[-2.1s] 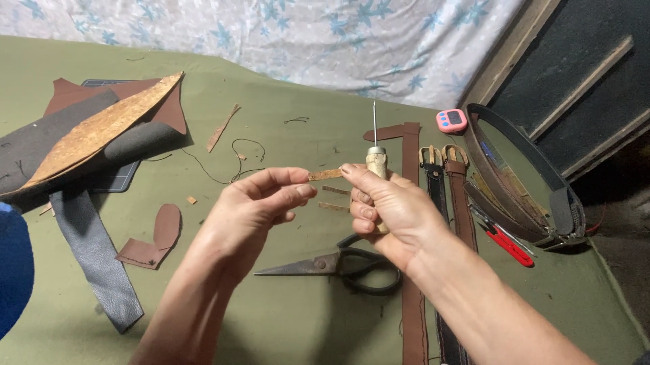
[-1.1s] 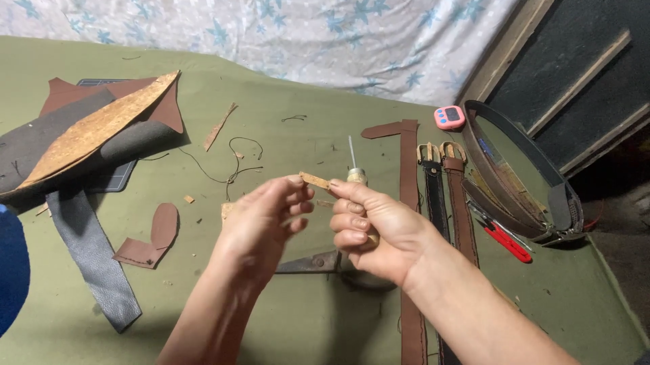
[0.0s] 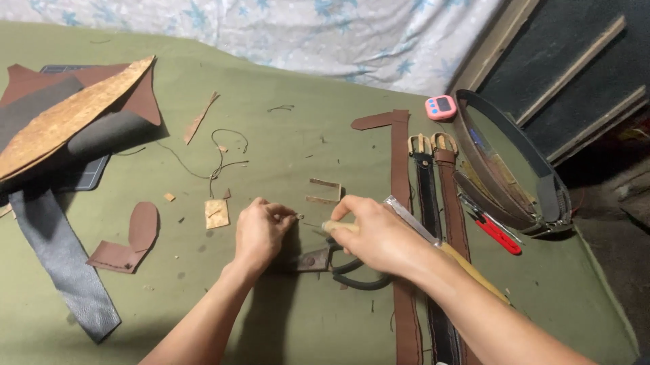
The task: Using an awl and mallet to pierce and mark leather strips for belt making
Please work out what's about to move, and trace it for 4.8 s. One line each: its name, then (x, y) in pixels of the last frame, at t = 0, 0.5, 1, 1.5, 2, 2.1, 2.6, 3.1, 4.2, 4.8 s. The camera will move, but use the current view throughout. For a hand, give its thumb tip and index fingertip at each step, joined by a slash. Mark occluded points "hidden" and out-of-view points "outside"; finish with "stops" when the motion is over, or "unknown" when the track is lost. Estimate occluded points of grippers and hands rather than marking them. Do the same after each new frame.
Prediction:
awl with pale wooden handle: (336, 229) (328, 216) (325, 215) (322, 214) (323, 213) (321, 213) (320, 212) (297, 200) (287, 180) (299, 181)
left hand: (289, 220)/(291, 215) (289, 219)/(291, 215) (289, 218)/(293, 214) (288, 219)/(292, 215) (288, 220)/(292, 215) (288, 219)/(292, 216) (288, 220)/(292, 215) (288, 220)/(292, 217) (298, 197)/(289, 192) (305, 201)/(295, 202)
right hand: (339, 235)/(334, 225) (323, 224)/(321, 219) (326, 223)/(322, 217) (323, 216)/(320, 212) (325, 221)/(324, 218) (325, 220)/(324, 218) (325, 222)/(323, 218) (304, 203)/(302, 203) (290, 135)/(309, 158) (452, 279)/(459, 262)

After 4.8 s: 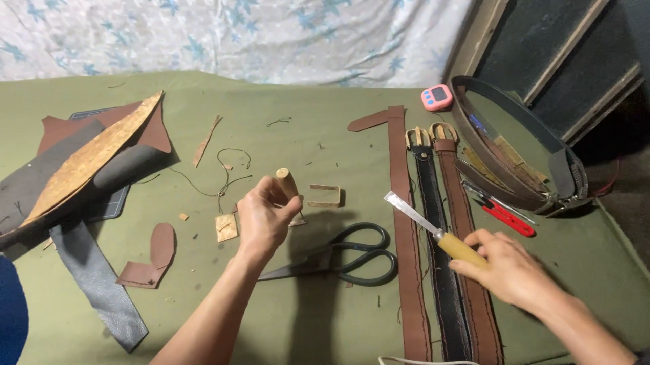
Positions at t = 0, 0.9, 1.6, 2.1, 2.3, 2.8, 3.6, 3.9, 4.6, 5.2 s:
awl with pale wooden handle: (287, 187) (295, 187) (291, 185) (293, 189) (294, 191) (298, 188) (300, 191) (299, 192) (297, 188) (297, 186)
flat chisel with wooden handle: (451, 244) (317, 132) (310, 108) (296, 137) (322, 204) (296, 149) (317, 148) (324, 203) (483, 223) (359, 162)
left hand: (296, 204)/(286, 206) (302, 199)/(300, 200) (300, 201)/(296, 207) (303, 202)/(295, 211) (303, 205)/(299, 210) (304, 202)/(298, 211) (307, 205)/(299, 211) (307, 203)/(300, 214) (305, 201)/(299, 210) (306, 198)/(302, 203)
right hand: (453, 266)/(462, 249) (335, 174)/(353, 116) (328, 150)/(347, 98) (313, 178)/(323, 141) (329, 227)/(332, 214) (312, 183)/(316, 143) (326, 177)/(339, 141) (330, 224)/(333, 213) (485, 231)/(494, 230) (368, 196)/(375, 162)

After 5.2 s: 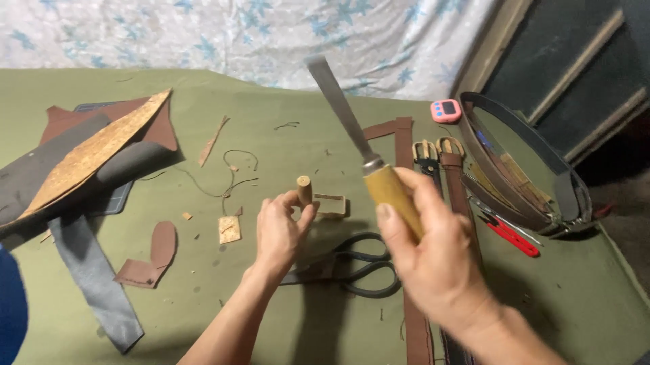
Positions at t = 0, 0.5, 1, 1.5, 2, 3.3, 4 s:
awl with pale wooden handle: (305, 193) (305, 203) (305, 199) (308, 198) (308, 198) (332, 224) (343, 221)
flat chisel with wooden handle: (378, 174) (338, 233) (337, 227) (348, 214) (473, 243) (471, 248) (471, 248)
small tan cork-leather strip: hidden hidden hidden hidden hidden (300, 194) (310, 164)
left hand: (313, 205)/(308, 210) (310, 211)/(305, 220) (313, 209)/(309, 212) (313, 213)/(308, 215) (316, 215)/(309, 217) (301, 199)/(304, 192) (307, 171)/(314, 171)
right hand: (384, 210)/(391, 175) (349, 256)/(346, 228) (345, 250)/(348, 217) (354, 235)/(360, 205) (474, 259)/(480, 238) (345, 248)/(344, 217) (351, 226)/(337, 236)

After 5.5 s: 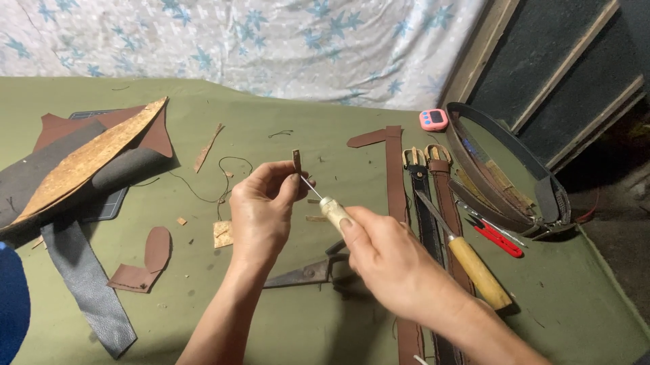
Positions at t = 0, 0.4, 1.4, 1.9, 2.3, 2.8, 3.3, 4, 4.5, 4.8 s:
awl with pale wooden handle: (334, 212) (338, 218) (347, 217) (348, 228) (346, 240) (351, 226) (349, 230) (358, 233) (345, 235) (348, 232)
small tan cork-leather strip: (298, 165) (301, 179) (318, 189) (319, 195) (316, 204) (315, 201) (313, 198) hidden hidden hidden
left hand: (296, 175)/(302, 169) (298, 190)/(304, 183) (305, 205)/(314, 197) (310, 197)/(323, 203) (312, 205)/(325, 206) (307, 202)/(321, 197) (305, 191)/(315, 184) (316, 203)/(329, 195) (313, 205)/(325, 195) (310, 206)/(325, 195)
right hand: (343, 219)/(348, 249) (351, 217)/(318, 231) (356, 220)/(326, 214) (357, 224)/(327, 231) (343, 244)/(359, 271) (360, 216)/(327, 236) (349, 247)/(352, 256) (362, 226)/(336, 240) (343, 229)/(328, 250) (347, 222)/(331, 234)

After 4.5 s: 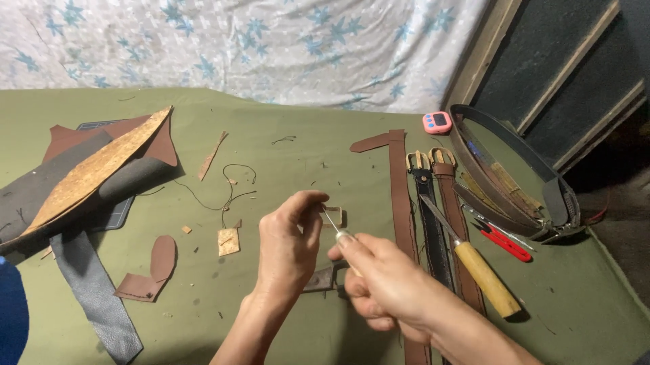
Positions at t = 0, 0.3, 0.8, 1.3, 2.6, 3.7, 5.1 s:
awl with pale wooden handle: (346, 243) (348, 241) (340, 238) (346, 231) (366, 217) (360, 181) (337, 242)
small tan cork-leather strip: hidden hidden hidden hidden (331, 208) (315, 182) (311, 242)
left hand: (314, 213)/(326, 202) (311, 214)/(326, 203) (308, 207)/(319, 198) (310, 209)/(321, 200) (340, 210)/(333, 222) (315, 184)/(317, 186) (303, 245)/(306, 240)
right hand: (344, 237)/(329, 258) (348, 230)/(331, 242) (339, 241)/(337, 264) (352, 227)/(335, 233) (339, 221)/(350, 233) (330, 182)/(335, 193) (343, 251)/(337, 236)

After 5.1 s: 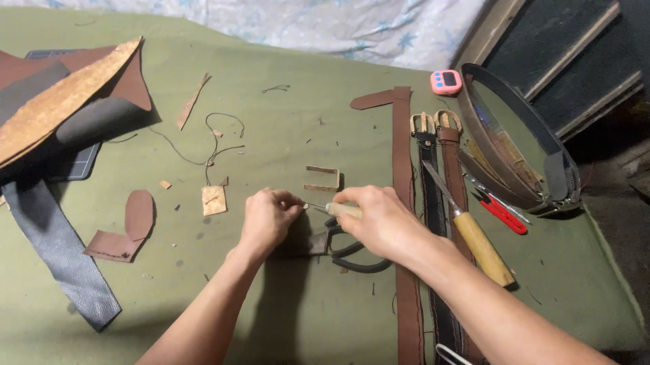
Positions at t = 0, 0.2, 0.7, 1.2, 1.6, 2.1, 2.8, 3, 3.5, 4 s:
awl with pale wooden handle: (339, 210) (337, 211) (333, 209) (327, 207) (327, 205) (323, 206) (304, 175) (312, 181) (313, 171) (311, 172)
right hand: (346, 220)/(338, 203) (343, 222)/(337, 205) (341, 216)/(337, 202) (334, 212)/(331, 199) (335, 214)/(332, 201) (330, 214)/(331, 208) (299, 183)/(302, 181) (309, 180)/(313, 181) (306, 178)/(307, 177) (306, 179)/(306, 179)

